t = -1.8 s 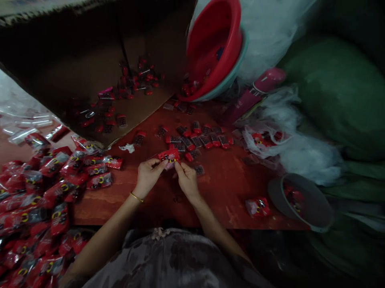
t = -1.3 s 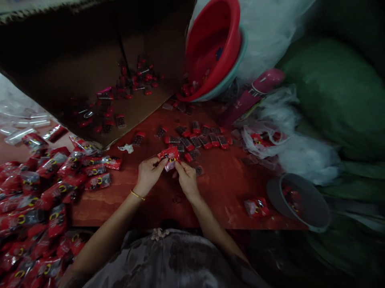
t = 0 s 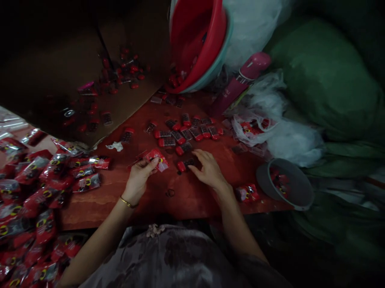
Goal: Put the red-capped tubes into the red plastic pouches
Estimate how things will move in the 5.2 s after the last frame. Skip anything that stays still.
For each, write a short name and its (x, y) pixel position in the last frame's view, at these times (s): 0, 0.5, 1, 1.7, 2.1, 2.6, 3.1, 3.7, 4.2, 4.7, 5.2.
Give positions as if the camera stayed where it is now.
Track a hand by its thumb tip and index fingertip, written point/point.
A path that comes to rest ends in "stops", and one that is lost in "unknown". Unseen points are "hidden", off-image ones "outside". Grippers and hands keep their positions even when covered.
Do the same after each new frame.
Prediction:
red plastic pouch: (158, 160) (160, 164) (160, 170) (158, 160) (155, 162) (159, 161) (111, 158) (96, 153) stops
red-capped tube: (186, 164) (182, 180) (175, 180) (170, 168) (171, 173) (169, 168) hidden hidden hidden hidden hidden
red plastic pouch: hidden hidden hidden hidden hidden hidden hidden (153, 166) (161, 159) (159, 167) (151, 163)
left hand: (159, 159)/(156, 160) (161, 161)/(159, 163) (161, 164)/(160, 165) (166, 169)/(166, 168) (166, 168)/(164, 170) (164, 169)/(166, 172) (115, 161)/(121, 162) (156, 164)/(157, 159) (159, 165)/(158, 154) (165, 168)/(162, 174) (152, 159)/(150, 160)
right hand: (190, 165)/(190, 154) (185, 182)/(184, 178) (175, 181)/(175, 180) (171, 171)/(170, 172) (166, 174)/(167, 173) (166, 171)/(167, 172) (165, 161)/(168, 159) (180, 166)/(181, 157) (163, 163)/(161, 162) (167, 165)/(167, 177) (182, 159)/(176, 149)

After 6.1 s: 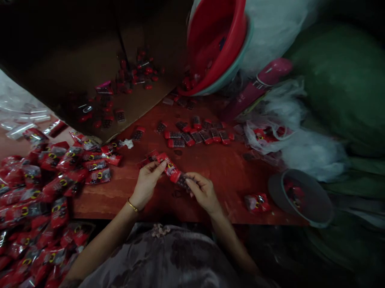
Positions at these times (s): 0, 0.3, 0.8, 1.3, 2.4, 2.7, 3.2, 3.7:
red plastic pouch: (169, 168) (167, 162) (165, 159) (166, 159) (164, 156) (180, 167) (187, 173) (186, 173)
red-capped tube: (182, 180) (178, 177) (175, 171) (174, 172) hidden hidden hidden hidden
left hand: (167, 162)/(166, 164) (175, 168)/(172, 164) (171, 165)/(175, 169) (176, 167)/(175, 169) (168, 161)/(169, 162) (181, 173)/(183, 167) (185, 178)/(189, 170) (187, 180)/(189, 173)
right hand: (187, 180)/(182, 180) (184, 177)/(178, 177) (181, 172)/(176, 172) (177, 173)/(173, 172) (175, 171)/(171, 169) (182, 175)/(181, 164) (189, 177)/(186, 173) (187, 178)/(185, 174)

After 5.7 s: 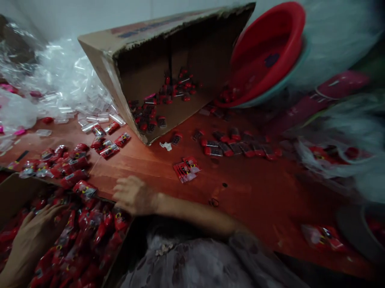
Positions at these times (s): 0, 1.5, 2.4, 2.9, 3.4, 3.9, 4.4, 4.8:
pile of filled red pouches: (81, 224) (104, 220) stops
red plastic pouch: hidden (193, 164) (205, 162) (200, 165) (193, 156) (203, 161) (210, 169) (209, 162)
red-capped tube: hidden hidden (218, 148) (218, 148) (212, 148) (225, 181) (229, 184) (226, 178)
left hand: (66, 215)/(75, 212) (179, 154)/(177, 147) (200, 163)/(200, 158) (206, 168)/(200, 166) (196, 154)/(189, 156) (203, 160)/(199, 162) (213, 165)/(206, 169) (217, 171)/(210, 166)
right hand: (114, 207)/(114, 200) (208, 153)/(202, 146) (211, 169)/(208, 162) (207, 168)/(203, 176) (208, 151)/(214, 150) (223, 184)/(222, 181) (223, 184)/(222, 183) (223, 178)/(220, 178)

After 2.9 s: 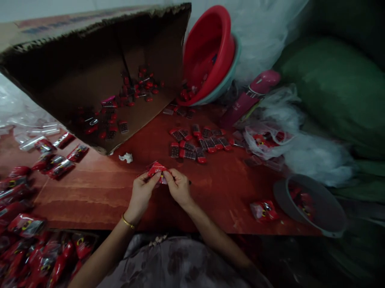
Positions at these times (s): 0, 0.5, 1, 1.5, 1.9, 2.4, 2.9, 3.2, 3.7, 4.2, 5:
red plastic pouch: (158, 171) (148, 164) (157, 168) (162, 176) (163, 168) (161, 167) (164, 170) (154, 168) (140, 174) (142, 178) (53, 191)
red-capped tube: (174, 150) (173, 150) (177, 184) (182, 186) (179, 180) (176, 177) (176, 177) (164, 178) (152, 181) hidden hidden
left hand: (161, 174)/(160, 171) (149, 162)/(147, 164) (156, 167)/(158, 168) (164, 172)/(163, 174) (171, 176)/(168, 170) (171, 173)/(171, 173) (173, 173)/(175, 181) (162, 169)/(164, 176) (150, 176)/(153, 178) (154, 183)/(155, 186) (162, 176)/(160, 167)
right hand: (165, 172)/(164, 180) (172, 152)/(178, 150) (179, 187)/(180, 183) (180, 187)/(180, 184) (179, 180)/(179, 180) (176, 179)/(175, 179) (175, 177)/(174, 177) (168, 182)/(168, 179) (155, 186)/(155, 183) (151, 188)/(156, 189) (178, 175)/(181, 164)

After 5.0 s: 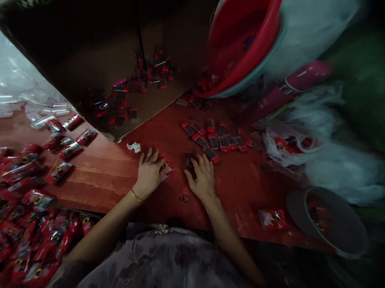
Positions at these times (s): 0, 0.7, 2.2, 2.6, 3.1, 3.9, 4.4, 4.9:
red plastic pouch: (164, 166) (167, 163) (174, 162) (173, 160) (172, 161) (181, 165) (175, 162) (177, 162)
red-capped tube: (191, 164) (191, 166) (201, 166) (197, 167) (200, 171) (194, 181) (189, 176) (188, 174)
left hand: (170, 169)/(168, 160) (167, 168)/(170, 162) (175, 161)/(170, 162) (169, 156)/(168, 160) (168, 159)/(166, 162) (186, 172)/(180, 169) (185, 169)/(181, 167) (186, 170)/(187, 176)
right hand: (186, 170)/(190, 159) (188, 170)/(187, 165) (184, 163)/(180, 164) (204, 182)/(197, 173) (198, 175)/(199, 171) (191, 184)/(190, 187) (184, 178)/(183, 175) (185, 177)/(181, 179)

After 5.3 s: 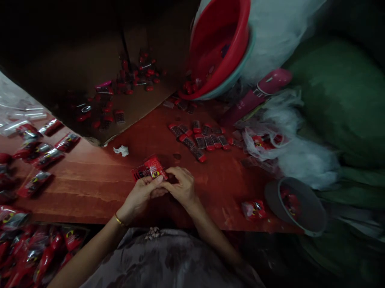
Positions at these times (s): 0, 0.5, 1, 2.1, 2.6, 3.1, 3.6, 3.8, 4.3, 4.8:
red plastic pouch: (156, 169) (62, 179) stops
red plastic pouch: hidden (154, 166) (155, 167) (159, 161) (158, 163) (157, 163) (166, 167) (167, 170) (162, 166) (158, 164)
red-capped tube: (199, 154) (195, 156) (183, 158) (190, 160) (190, 160) (186, 159) (192, 164) stops
left hand: (165, 178)/(166, 180) (77, 170)/(92, 166) (156, 166)/(158, 162) (160, 164)/(151, 150) (165, 165)/(164, 163) (157, 161)/(156, 162) (168, 168)/(167, 167) (168, 171)/(168, 169) (163, 167)/(161, 169) (157, 163)/(154, 166)
right hand: (158, 179)/(162, 175) (197, 160)/(195, 152) (183, 168)/(184, 161) (169, 163)/(165, 166) (170, 166)/(165, 173) (183, 163)/(182, 156) (177, 175)/(174, 167) (175, 175)/(172, 169) (180, 170)/(183, 167) (191, 170)/(196, 161)

